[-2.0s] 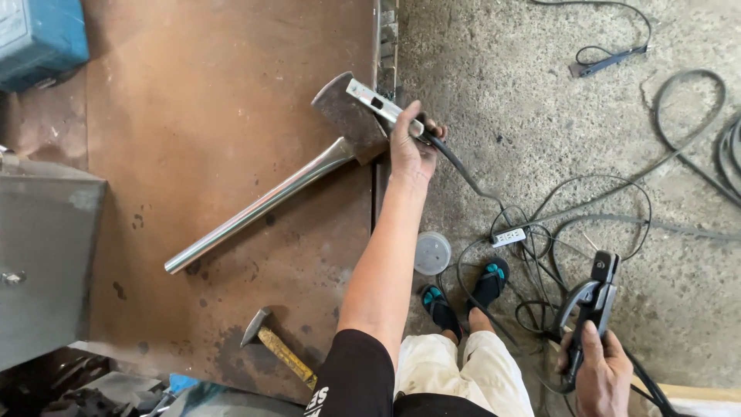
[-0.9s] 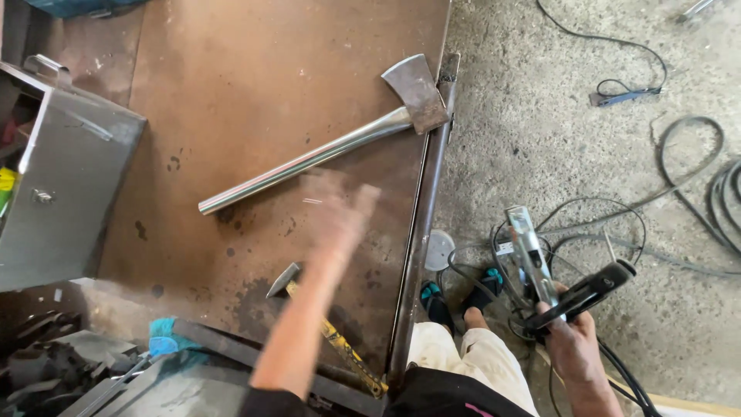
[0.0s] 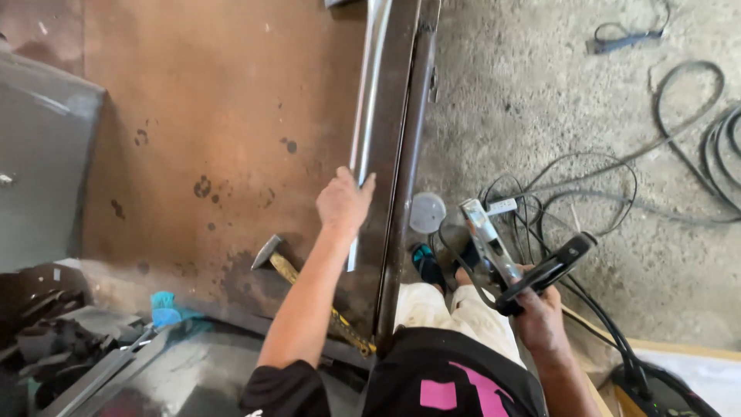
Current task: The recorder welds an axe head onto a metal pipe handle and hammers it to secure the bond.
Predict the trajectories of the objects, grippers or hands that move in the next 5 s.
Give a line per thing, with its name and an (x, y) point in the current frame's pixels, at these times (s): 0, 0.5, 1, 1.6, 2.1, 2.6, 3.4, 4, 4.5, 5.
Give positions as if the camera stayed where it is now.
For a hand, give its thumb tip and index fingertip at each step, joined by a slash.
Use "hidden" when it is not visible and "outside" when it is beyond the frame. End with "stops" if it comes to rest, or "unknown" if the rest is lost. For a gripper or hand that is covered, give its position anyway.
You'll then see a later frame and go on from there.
axe with metal pipe handle: (365, 104) (386, 111) stops
silver welding ground clamp: (491, 243) (461, 276) (398, 324) (384, 297) (375, 280) (377, 283) (384, 272) stops
black welding electrode holder: (548, 272) (517, 301) (566, 358) (602, 377) (729, 312) outside outside outside outside outside
left hand: (373, 177)/(348, 183) (480, 296)/(463, 287) (418, 343)/(420, 342) (403, 317)/(395, 329) (397, 300)/(381, 303) (402, 296)/(370, 312) (455, 46)/(432, 65) (475, 10)/(422, 28) (471, 16)/(417, 32) outside
right hand: (522, 287)/(517, 276) (495, 316)/(487, 302) (547, 360)/(528, 359) (583, 378)/(563, 379) (701, 313)/(680, 311) outside outside outside outside outside

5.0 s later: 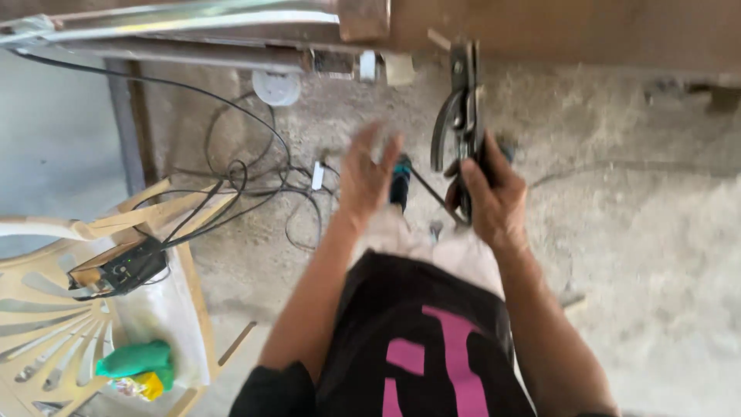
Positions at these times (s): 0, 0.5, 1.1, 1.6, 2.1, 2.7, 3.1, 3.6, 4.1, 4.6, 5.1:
black welding electrode holder: (463, 125) (453, 99) (439, 74) (435, 70) (434, 69) (440, 76) (437, 79) stops
left hand: (398, 138)/(379, 120) (432, 135)/(441, 122) (410, 114)/(432, 113) (403, 111)/(426, 112) (403, 109)/(428, 113) (412, 115)/(434, 116) (410, 120)/(433, 121) (417, 112)/(436, 123) (417, 125)/(435, 125) stops
right hand: (468, 163)/(479, 127) (464, 128)/(466, 96) (444, 109)/(457, 78) (441, 102)/(455, 70) (440, 102)/(453, 69) (443, 110)/(454, 79) (443, 113)/(453, 82) (445, 109)/(448, 75) (445, 116)/(451, 86) (439, 119)/(446, 92) (439, 119)/(441, 94)

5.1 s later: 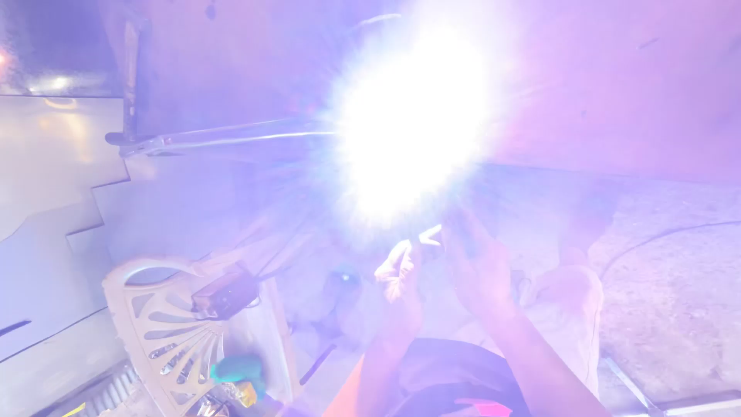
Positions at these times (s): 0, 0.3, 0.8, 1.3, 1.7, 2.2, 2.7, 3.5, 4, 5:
black welding electrode holder: (438, 199) (439, 199) (444, 196) (455, 202) (447, 194) (436, 188) stops
left hand: (411, 246)/(435, 244) (412, 245)/(435, 250) (419, 252)/(441, 243) (433, 257)/(448, 245) (419, 245)/(436, 233) (410, 241)/(428, 232) (414, 244)/(430, 234) (418, 246)/(435, 237) stops
right hand: (447, 232)/(454, 200) (447, 228)/(452, 195) (452, 235)/(458, 198) (461, 235)/(461, 216) (450, 224)/(460, 194) (440, 221)/(449, 192) stops

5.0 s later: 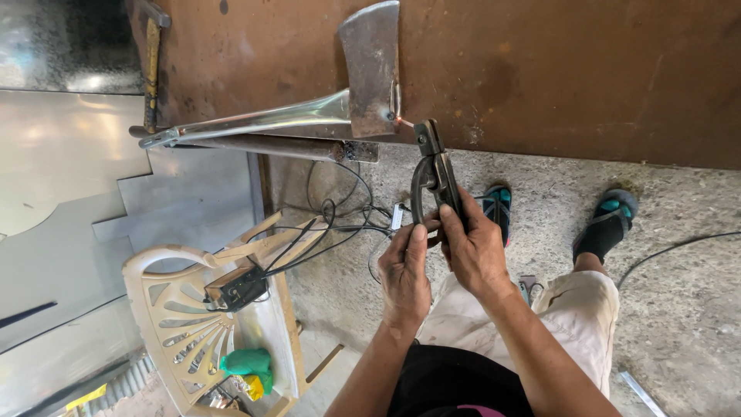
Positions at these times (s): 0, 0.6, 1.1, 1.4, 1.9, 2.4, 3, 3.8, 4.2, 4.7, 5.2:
axe with metal pipe handle: (281, 118) (281, 118) (281, 118) (281, 118) (281, 118) (281, 118) (281, 118) (281, 118) (281, 118) (383, 130) (340, 121)
black welding electrode holder: (437, 177) (436, 183) (441, 179) (437, 178) (435, 175) (435, 176) (435, 176) (452, 183) (460, 187) (465, 187) (432, 149)
left hand: (416, 229)/(435, 222) (418, 228)/(435, 219) (419, 231)/(436, 223) (418, 229)/(434, 221) (414, 227)/(433, 219) (412, 225)/(431, 218) (416, 228)/(433, 220) (412, 222)/(429, 214) (405, 225)/(401, 211) (315, 139)/(302, 135) (302, 128)/(298, 125)
right hand: (443, 208)/(446, 185) (444, 205)/(438, 194) (446, 210)/(447, 185) (444, 209)/(447, 184) (443, 207)/(449, 182) (443, 205)/(438, 196) (443, 207)/(445, 183) (440, 208)/(448, 189) (466, 213)/(461, 199) (467, 207)/(473, 178) (434, 171)/(450, 131)

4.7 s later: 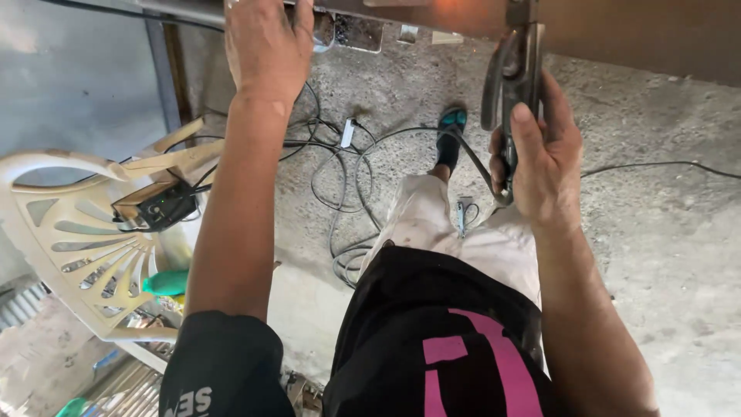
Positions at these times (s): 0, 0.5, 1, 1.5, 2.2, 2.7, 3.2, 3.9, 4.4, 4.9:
axe with metal pipe handle: (388, 3) outside (422, 7) (422, 7) (422, 7) (422, 7) (422, 7) (422, 7) (422, 7) outside
black welding electrode holder: (519, 81) (495, 24) outside outside outside outside outside outside (620, 25) (567, 159)
left hand: outside outside (476, 74)/(482, 66) (540, 38)/(567, 6) (535, 31)/outside (534, 30)/outside (536, 20)/outside (558, 22)/outside (328, 68)/(318, 46) outside
right hand: (525, 104)/(523, 72) (502, 52)/(518, 3) (538, 20)/outside outside outside outside outside outside (617, 59)/(630, 18) (551, 188)/(551, 175)

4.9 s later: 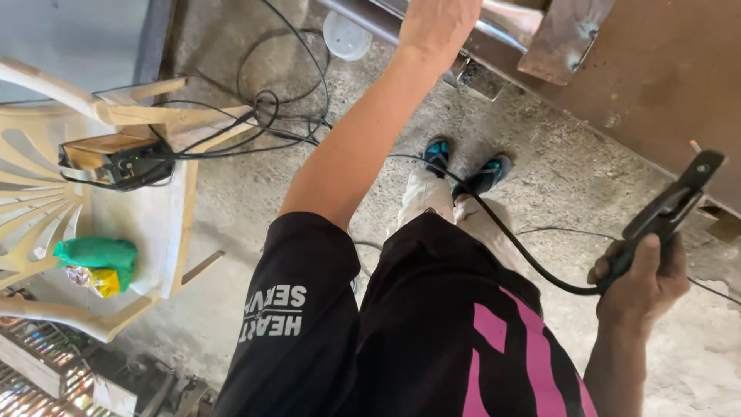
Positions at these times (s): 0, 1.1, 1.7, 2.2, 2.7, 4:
axe with metal pipe handle: (492, 17) outside outside outside stops
black welding electrode holder: (662, 217) (655, 179) (625, 89) (600, 31) (599, 23) outside
left hand: (455, 12)/(462, 6) outside outside outside (553, 28)/(551, 29) (553, 23)/(549, 31)
right hand: (648, 235)/(641, 225) (641, 201)/(632, 191) (625, 107)/(638, 87) (599, 44)/(616, 24) (584, 43)/(611, 27) (591, 33)/(614, 14)

